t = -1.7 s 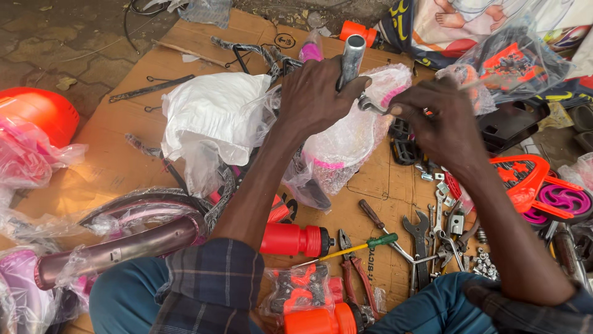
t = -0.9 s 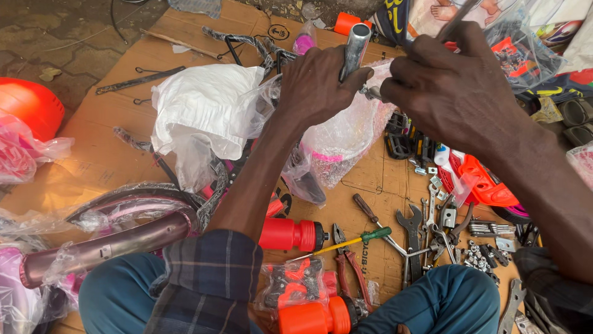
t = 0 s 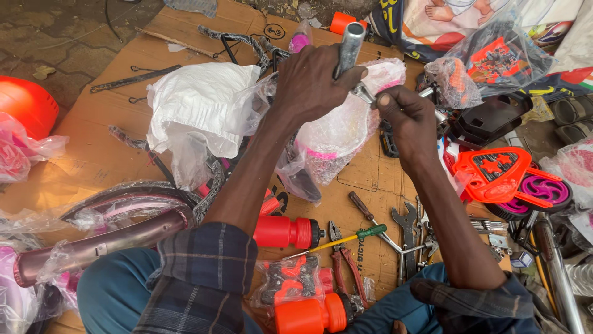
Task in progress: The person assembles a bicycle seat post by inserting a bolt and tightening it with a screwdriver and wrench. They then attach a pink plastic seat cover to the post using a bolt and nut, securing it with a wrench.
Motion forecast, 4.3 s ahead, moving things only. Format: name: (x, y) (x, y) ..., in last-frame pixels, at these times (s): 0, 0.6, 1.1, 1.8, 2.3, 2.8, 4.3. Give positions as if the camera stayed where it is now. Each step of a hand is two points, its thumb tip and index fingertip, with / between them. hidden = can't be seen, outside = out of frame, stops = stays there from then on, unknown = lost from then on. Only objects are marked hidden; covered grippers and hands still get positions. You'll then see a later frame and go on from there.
silver offset ring wrench: (403, 100) (418, 61) (422, 69) (420, 70) (396, 107) (400, 95) (416, 43)
right hand: (379, 98)/(375, 108) (389, 80)/(389, 80) (392, 93)/(387, 87) (401, 94)/(392, 89) (378, 114)/(376, 113) (377, 90)/(374, 94) (389, 89)/(380, 85)

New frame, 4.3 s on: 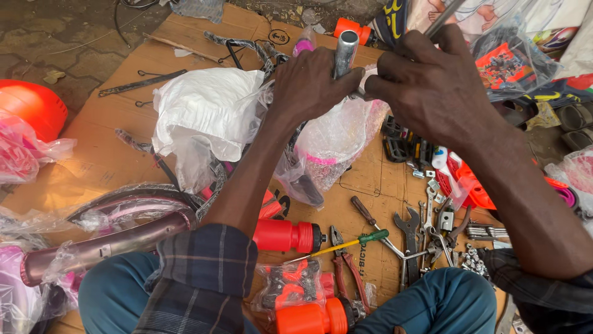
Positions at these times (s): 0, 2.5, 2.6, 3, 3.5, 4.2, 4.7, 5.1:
pink and white bicycle seat with metal post and backrest: (337, 128) hidden hidden (345, 123) (338, 125) (346, 117) (335, 133) (344, 156)
silver offset ring wrench: (419, 45) (390, 98) (395, 99) (415, 100) (444, 56) (416, 224) (414, 249) (414, 249)
right hand: (392, 90)/(382, 86) (403, 91)/(394, 85) (402, 89)/(395, 82) (381, 105)/(386, 110) (387, 84)/(398, 85) (383, 201)/(378, 201) (459, 140)/(450, 133) (418, 75)/(438, 39)

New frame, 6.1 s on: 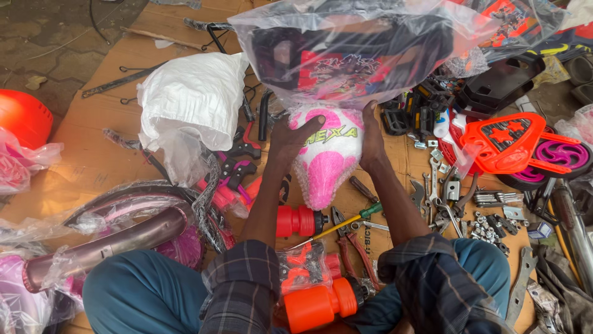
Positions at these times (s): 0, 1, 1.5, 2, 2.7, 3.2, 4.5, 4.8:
pink and white bicycle seat with metal post and backrest: (326, 147) (320, 146) (335, 146) (335, 149) (337, 151) (337, 151) (404, 99) (357, 105)
left hand: (321, 119)/(313, 112) (308, 118)/(300, 114) (329, 119)/(301, 103) (332, 123)/(317, 113) (332, 123)/(322, 119) (330, 120)/(319, 119) (394, 80)/(375, 26) (357, 71)/(344, 29)
right hand: (371, 101)/(343, 106) (359, 99)/(340, 102) (369, 104)/(359, 109) (373, 110)/(363, 120) (375, 112)/(364, 122) (374, 112)/(362, 123) (346, 132)/(315, 141) (387, 209)/(386, 208)

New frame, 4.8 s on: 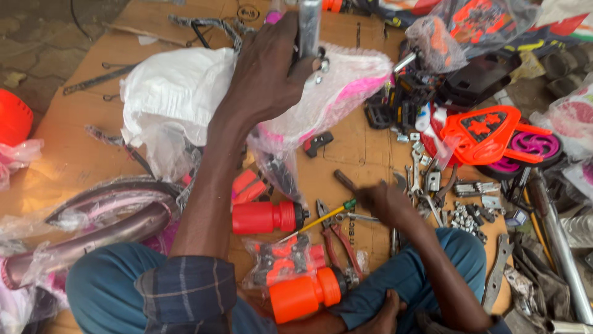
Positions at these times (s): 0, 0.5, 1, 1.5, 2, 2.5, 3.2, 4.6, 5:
pink and white bicycle seat with metal post and backrest: (320, 97) (314, 101) (311, 107) (302, 105) (293, 111) (299, 112) (298, 119) (306, 118) (310, 117)
silver offset ring wrench: (372, 219) (398, 194) (404, 37) (352, 25) (345, 82) (357, 39) (353, 104) (353, 115) (389, 43)
left hand: (318, 66)/(304, 26) (329, 72)/(296, 48) (335, 92)/(293, 55) (313, 83)/(282, 78) (298, 86)/(273, 89) (306, 93)/(279, 86) (306, 96)/(278, 89) (312, 97)/(288, 93) (323, 95)/(299, 90)
right hand: (360, 200)/(360, 199) (383, 190)/(378, 177) (390, 69)/(370, 67) (367, 56)/(388, 14) (346, 94)/(370, 106) (380, 60)/(402, 29) (354, 106)/(365, 116) (352, 116)/(355, 131) (397, 65)/(427, 38)

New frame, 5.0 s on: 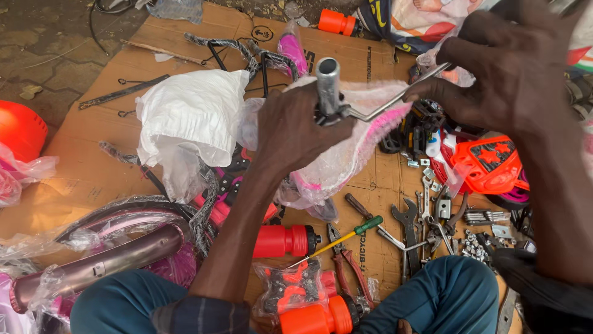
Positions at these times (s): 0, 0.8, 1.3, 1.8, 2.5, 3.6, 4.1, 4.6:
pink and white bicycle seat with metal post and backrest: (335, 144) (340, 143) (341, 141) (344, 143) (333, 158) (310, 163) (312, 156) (326, 158)
silver offset ring wrench: (422, 79) (425, 84) (419, 141) (358, 219) (367, 228) (367, 228) (367, 228) hidden
red-handled pliers: (342, 257) (342, 257) (342, 257) (342, 257) (342, 257) (353, 261) (354, 256) (351, 240)
left hand: (350, 123)/(325, 116) (352, 121)/(328, 114) (359, 112)/(322, 120) (356, 117)/(322, 128) (335, 193)/(333, 170) (308, 216)/(297, 191) (312, 214)/(294, 193) (359, 302)/(380, 256)
right hand: (424, 96)/(456, 72) (413, 100)/(452, 84) (414, 145)/(404, 157) (362, 196)/(361, 197) (395, 222)/(392, 216) (359, 273)/(365, 267) (358, 279)/(359, 266) (366, 241)/(352, 231)

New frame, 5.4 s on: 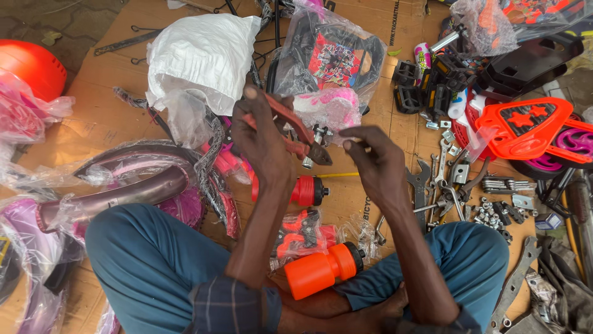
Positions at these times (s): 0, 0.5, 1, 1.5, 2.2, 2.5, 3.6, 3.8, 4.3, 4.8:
silver offset ring wrench: hidden hidden hidden (390, 203) (340, 164) (337, 162) (337, 190) (331, 189) stops
red-handled pliers: (289, 135) (295, 109) (314, 114) (302, 107) (304, 97) (303, 89) (316, 86) (314, 86) (306, 85) (316, 103)
left hand: (247, 94)/(269, 112) (282, 99)/(302, 85) (325, 116)/(332, 98) (314, 128)/(311, 84) (326, 83)/(320, 89) (322, 81)/(317, 87) (330, 79)/(326, 83) (331, 77)/(327, 79) (321, 91)/(323, 73) (329, 104)/(325, 93)
right hand: (344, 146)/(342, 136) (356, 179)/(354, 174) (349, 192)/(346, 187) (389, 184)/(409, 181) (336, 161)/(336, 150) (331, 159)/(331, 148) (345, 143)/(336, 154) (336, 143)/(324, 152) (335, 142)/(319, 151) (333, 137)/(331, 149)

